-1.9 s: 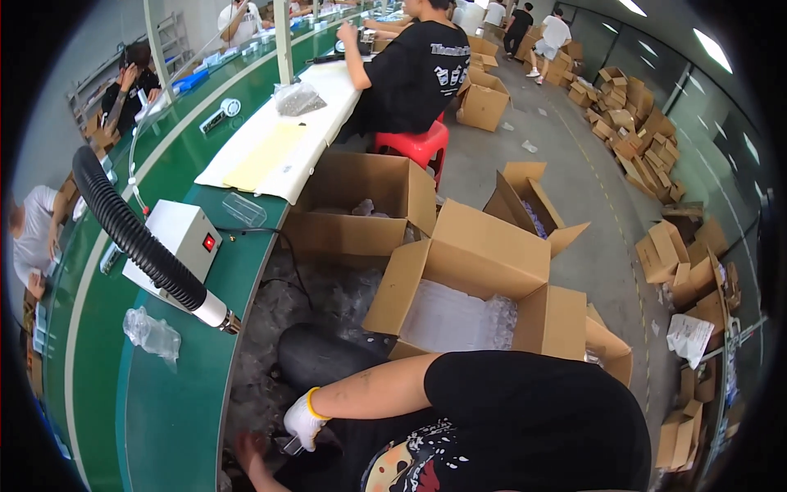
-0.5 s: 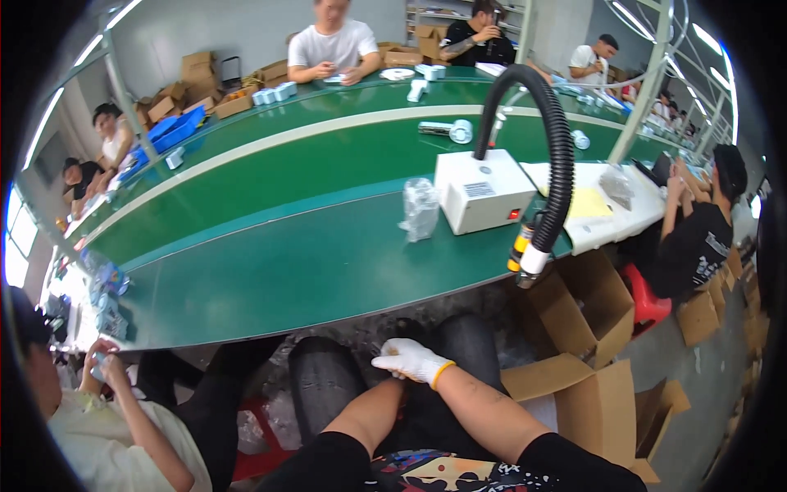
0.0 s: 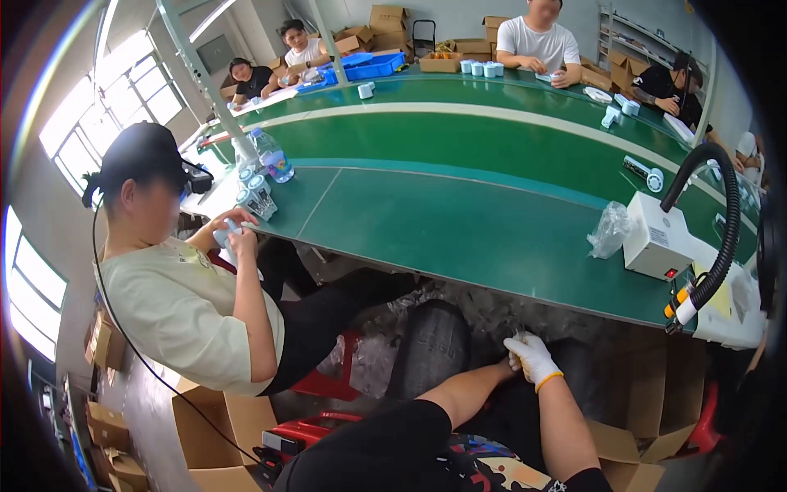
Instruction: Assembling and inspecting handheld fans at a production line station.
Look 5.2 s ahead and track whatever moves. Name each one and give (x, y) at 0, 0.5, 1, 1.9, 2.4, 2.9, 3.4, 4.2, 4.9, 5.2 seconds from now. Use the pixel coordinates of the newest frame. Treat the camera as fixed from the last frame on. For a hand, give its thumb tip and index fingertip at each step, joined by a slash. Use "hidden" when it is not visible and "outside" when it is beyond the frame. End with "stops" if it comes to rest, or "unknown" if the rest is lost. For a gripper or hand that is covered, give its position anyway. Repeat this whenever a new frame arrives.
clear plastic handle cover: (516, 346) (522, 354) (516, 358) (578, 350) (628, 345) (610, 354) (527, 361) (505, 359) (503, 362) (497, 366)
left hand: (524, 368)/(519, 362) (496, 384)/(487, 382) (502, 381)/(498, 381) (497, 378)/(490, 382) (497, 382)/(493, 383) (511, 375)/(504, 374) (456, 301)/(451, 291) (455, 301)/(446, 296) (475, 310)/(462, 305) (468, 310)/(455, 306)
right hand: (506, 341)/(513, 350) (513, 353)/(519, 360) (509, 365)/(515, 365) (567, 366)/(585, 350) (638, 355)/(620, 331) (618, 367)/(610, 342) (530, 360)/(527, 367) (506, 363)/(504, 366) (507, 371)/(505, 370) (502, 371)/(502, 373)

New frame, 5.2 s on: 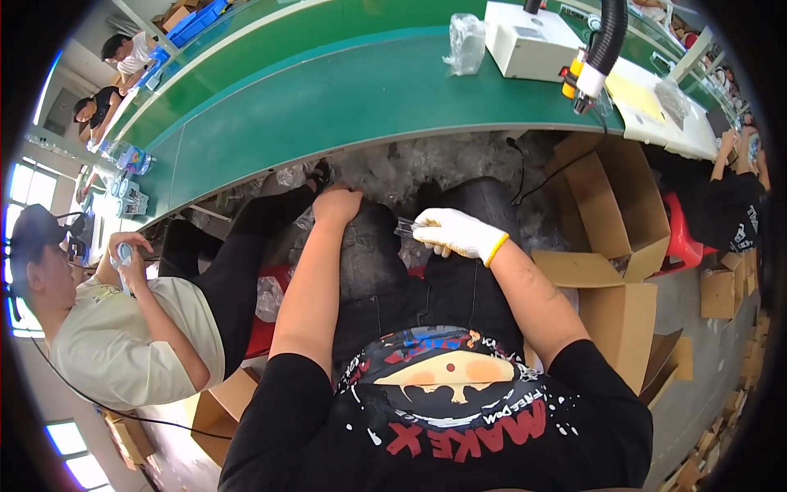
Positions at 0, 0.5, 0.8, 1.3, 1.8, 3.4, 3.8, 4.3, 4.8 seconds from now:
clear plastic handle cover: (408, 229) (404, 223) (419, 214) (419, 218) (428, 219) (437, 222) (429, 227) (407, 206) (425, 211)
left hand: (359, 189)/(347, 192) (341, 195)/(332, 195) (340, 182)/(332, 182) (350, 188)/(341, 182) (326, 189)/(320, 174) (365, 182)/(364, 178) (361, 184)/(359, 180) (373, 190)/(370, 191) (397, 186)/(394, 173)
right hand: (416, 232)/(419, 235) (413, 228)/(416, 233) (425, 225)/(429, 229) (428, 225)/(430, 229) (437, 229)/(437, 231) (439, 231)/(447, 224) (436, 240)/(445, 233) (408, 217)/(417, 220) (421, 216)/(436, 225)

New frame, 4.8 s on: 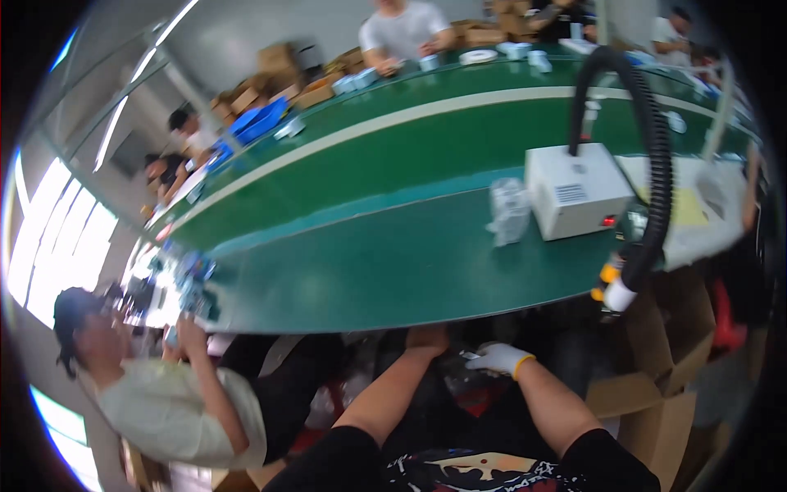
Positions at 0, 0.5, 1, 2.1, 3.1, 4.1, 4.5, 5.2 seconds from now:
clear plastic handle cover: (470, 357) (463, 343) hidden hidden hidden (461, 351) (450, 352) (434, 377)
light blue handheld fan: hidden (295, 249) (295, 249) (295, 249) (295, 249) (295, 249) (295, 256) (353, 352)
left hand: (446, 329)/(444, 315) (442, 337)/(435, 330) (422, 336)/(415, 332) (410, 336)/(403, 335) (362, 340)/(360, 327) (283, 260)/(270, 258) (298, 225)/(282, 219) (315, 352)/(295, 329)
right hand: (465, 362)/(479, 369) (458, 353)/(470, 344) (441, 345)/(456, 331) (446, 336)/(457, 333) (452, 359)/(467, 363) (468, 368)/(467, 352) (464, 368)/(460, 352) (452, 398)/(442, 364)

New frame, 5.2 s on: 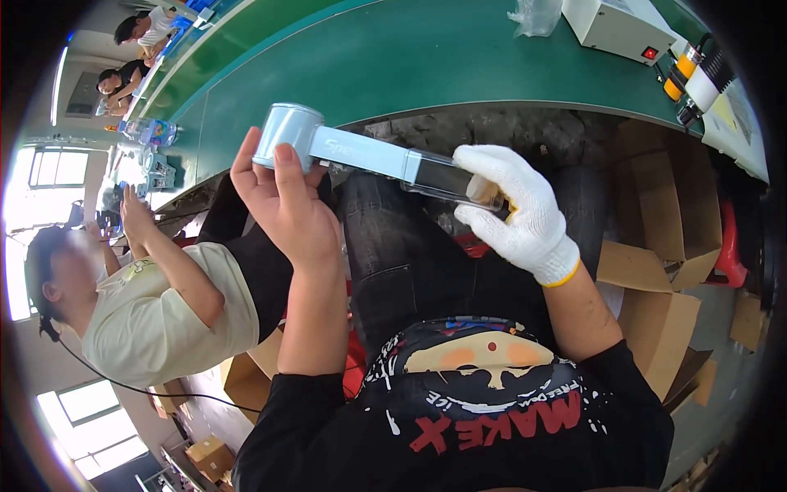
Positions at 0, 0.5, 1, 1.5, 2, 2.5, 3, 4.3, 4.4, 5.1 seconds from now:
clear plastic handle cover: (450, 181) (515, 182) (568, 196) (491, 205) (451, 231) (439, 273) (438, 275) outside stops
light blue handheld fan: (334, 145) (402, 168) (456, 201) (466, 197) (457, 206) (468, 231) (476, 209) outside stops
clear plastic handle cover: hidden hidden hidden hidden hidden hidden hidden outside outside (412, 83)
small clear plastic bag: hidden hidden hidden hidden hidden hidden hidden outside outside (418, 81)
left hand: (279, 148)/(256, 133) (350, 176)/(328, 130) (379, 167)/(430, 179) (396, 169)/(442, 198) (414, 208)/(412, 183) (406, 239)/(413, 238) (401, 233)/(413, 238) outside outside (421, 101)/(407, 76)
right hand: (474, 214)/(461, 160) (525, 212)/(549, 143) (559, 221)/(592, 137) (516, 218)/(528, 155) (476, 231)/(462, 205) (464, 262)/(466, 242) (460, 275)/(458, 244) (454, 196)/(461, 193) (448, 198)/(454, 195) (455, 184)/(454, 175)

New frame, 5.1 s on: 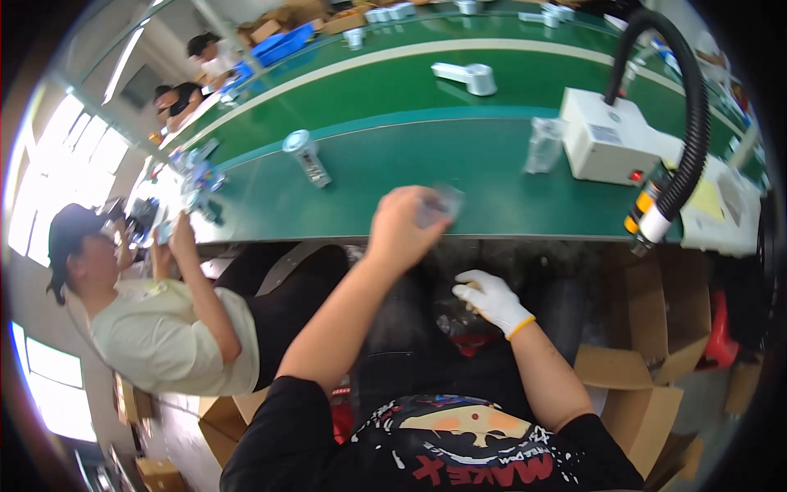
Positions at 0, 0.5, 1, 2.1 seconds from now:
light blue handheld fan: (306, 157) (306, 157) (306, 157) (375, 234)
clear plastic handle cover: (438, 205) (457, 326) (613, 259) (595, 264)
left hand: (442, 221)/(435, 199) (471, 327)/(468, 296) (340, 148)/(346, 148) (350, 208)/(349, 193)
right hand: (458, 291)/(459, 282) (468, 354)/(463, 316) (631, 277)/(602, 232) (608, 284)/(585, 274)

